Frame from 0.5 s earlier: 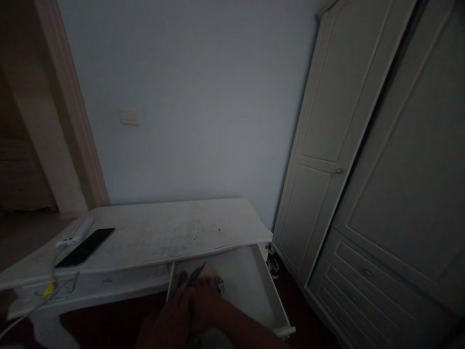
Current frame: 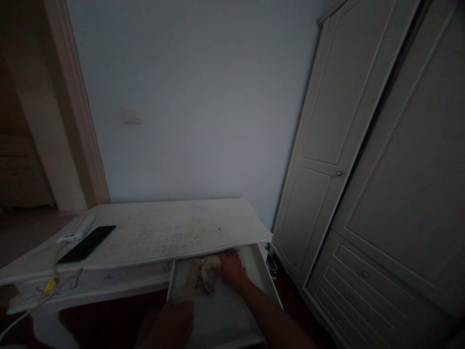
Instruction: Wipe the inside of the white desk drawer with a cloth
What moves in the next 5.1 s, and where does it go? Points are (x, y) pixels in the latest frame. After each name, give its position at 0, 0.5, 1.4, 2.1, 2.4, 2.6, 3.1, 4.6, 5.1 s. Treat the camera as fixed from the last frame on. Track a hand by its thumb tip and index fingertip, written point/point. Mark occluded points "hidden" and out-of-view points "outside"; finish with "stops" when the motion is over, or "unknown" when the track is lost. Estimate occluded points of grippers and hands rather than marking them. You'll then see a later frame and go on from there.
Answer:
beige patterned cloth: (207, 272) (215, 280) (230, 296) (201, 284) (201, 274) (201, 268) (229, 263) (203, 270) (232, 278)
left hand: (186, 316)/(191, 313) (188, 316)/(190, 324) (188, 318)/(188, 328) (183, 321)/(189, 322) (182, 321)/(187, 323) (182, 320)/(188, 324) (182, 318)/(189, 319) (182, 321)/(187, 325) (183, 317)/(187, 323)

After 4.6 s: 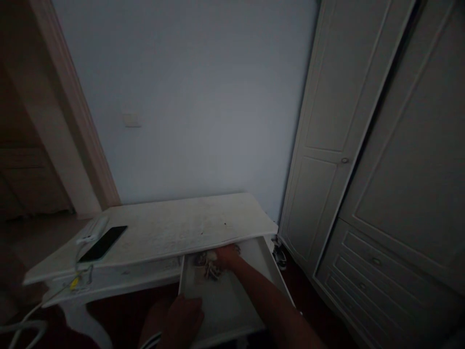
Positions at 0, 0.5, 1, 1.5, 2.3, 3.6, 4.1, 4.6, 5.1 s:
beige patterned cloth: (212, 264) (240, 270) (214, 296) (198, 275) (240, 271) (220, 261) (239, 269) (218, 299) (206, 288)
right hand: (213, 264)/(211, 245) (242, 274)/(238, 254) (214, 314)/(205, 292) (197, 278)/(198, 260) (242, 278)/(240, 260) (218, 256)/(222, 244) (240, 276)/(239, 256) (217, 318)/(213, 301) (195, 308)/(195, 295)

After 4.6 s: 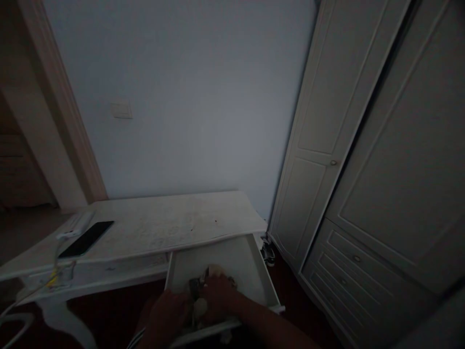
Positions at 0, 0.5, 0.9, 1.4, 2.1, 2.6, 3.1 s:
beige patterned cloth: (205, 295) (194, 284) (186, 271) (214, 256) (231, 253) (226, 288) (203, 298)
right hand: (203, 313)/(200, 296) (182, 303)/(182, 291) (179, 284)/(184, 261) (210, 252)/(215, 241) (229, 248)/(236, 239) (222, 295)/(223, 270) (198, 320)/(198, 295)

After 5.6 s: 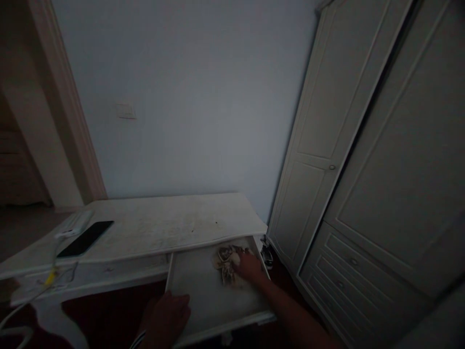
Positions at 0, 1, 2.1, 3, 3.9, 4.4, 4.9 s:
beige patterned cloth: (232, 265) (192, 285) (219, 255) (204, 298) (188, 270) (227, 258) (214, 303)
right hand: (233, 265)/(236, 251) (181, 308)/(180, 293) (221, 243)/(228, 241) (201, 320)/(196, 298) (181, 269)/(190, 257) (226, 254)/(229, 243) (215, 320)/(213, 297)

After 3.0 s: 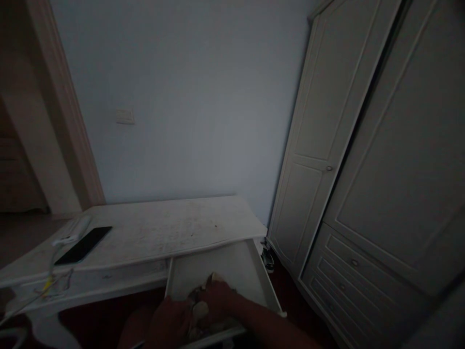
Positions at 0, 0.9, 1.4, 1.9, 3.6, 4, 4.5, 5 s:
beige patterned cloth: (204, 303) (187, 275) (227, 262) (214, 308) (227, 300) (189, 315) (175, 316) (262, 316)
left hand: (185, 313)/(189, 318) (179, 314)/(187, 315) (180, 314)/(187, 312) (182, 312)/(186, 316) (180, 313)/(182, 321) (172, 308)/(168, 318) (167, 282)/(162, 292) (172, 280)/(173, 274)
right hand: (201, 327)/(196, 303) (180, 273)/(189, 261) (226, 257)/(229, 246) (216, 325)/(213, 302) (224, 308)/(225, 283) (181, 318)/(178, 305) outside outside/(258, 321)

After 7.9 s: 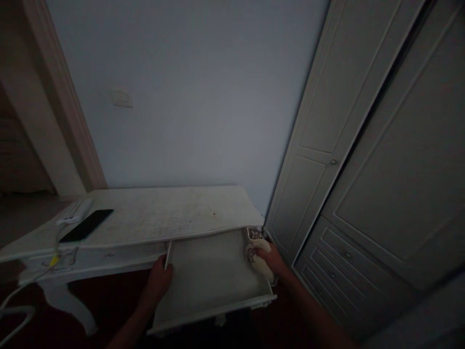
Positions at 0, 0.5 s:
beige patterned cloth: (259, 255) (245, 299)
right hand: (255, 251)/(253, 247) (238, 325)/(235, 296)

